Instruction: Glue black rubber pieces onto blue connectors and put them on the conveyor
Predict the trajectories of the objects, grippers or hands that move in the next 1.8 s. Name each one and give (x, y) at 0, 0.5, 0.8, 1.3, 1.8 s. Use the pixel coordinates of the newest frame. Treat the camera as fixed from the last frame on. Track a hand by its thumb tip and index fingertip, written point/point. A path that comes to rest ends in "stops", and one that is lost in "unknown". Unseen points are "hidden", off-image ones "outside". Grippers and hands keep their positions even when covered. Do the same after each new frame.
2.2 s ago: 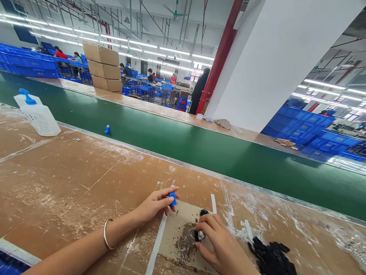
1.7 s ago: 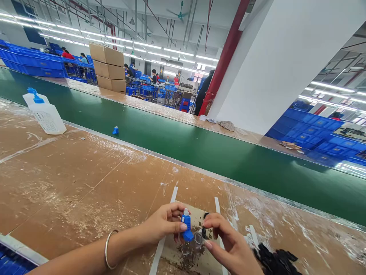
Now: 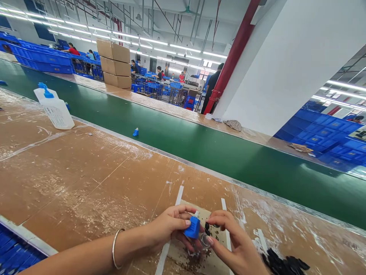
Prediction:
blue connector with white tip: (193, 227) (187, 216) (183, 212) (194, 228) (193, 229)
small black rubber piece: (207, 228) (209, 228) (210, 229) (205, 230) (200, 231)
left hand: (195, 223)/(198, 213) (194, 220)/(191, 210) (193, 215)/(190, 209) (195, 226)/(197, 218) (197, 228)/(198, 218)
right hand: (211, 234)/(209, 226) (212, 234)/(210, 225) (213, 235)/(211, 225) (209, 235)/(205, 226) (205, 236)/(200, 227)

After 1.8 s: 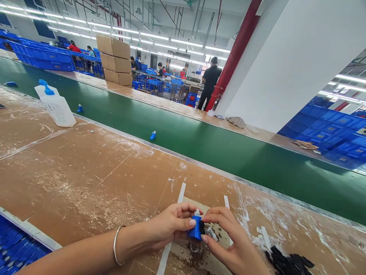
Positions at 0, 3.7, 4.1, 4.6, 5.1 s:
blue connector with white tip: (153, 136) (153, 136) (153, 136) (221, 146) (204, 199)

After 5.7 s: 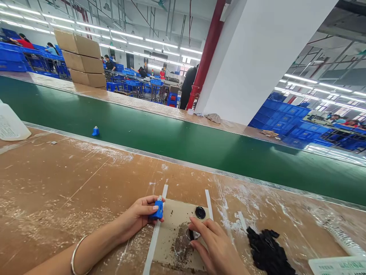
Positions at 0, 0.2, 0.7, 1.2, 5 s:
blue connector with white tip: (158, 209) (159, 210) (171, 231) (171, 235) hidden
small black rubber piece: (192, 235) (191, 234) (186, 230) (171, 234) hidden
blue connector with white tip: (95, 131) (95, 131) (95, 131) (95, 131) (149, 142)
left hand: (160, 208)/(165, 202) (161, 209)/(166, 203) (167, 233)/(171, 212) (166, 237)/(170, 216) (152, 142)/(148, 141)
right hand: (199, 238)/(191, 218) (199, 237)/(191, 218) (191, 232)/(195, 208) (178, 237)/(184, 212) unknown

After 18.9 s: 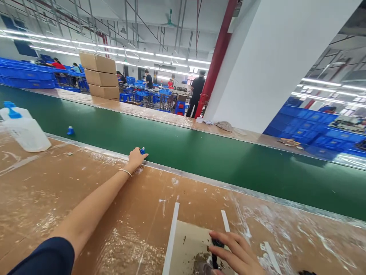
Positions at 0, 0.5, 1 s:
blue connector with white tip: (142, 151) (169, 215) outside
small black rubber piece: hidden (220, 265) outside
left hand: (119, 179)/(126, 183) (171, 208)/(171, 201) outside

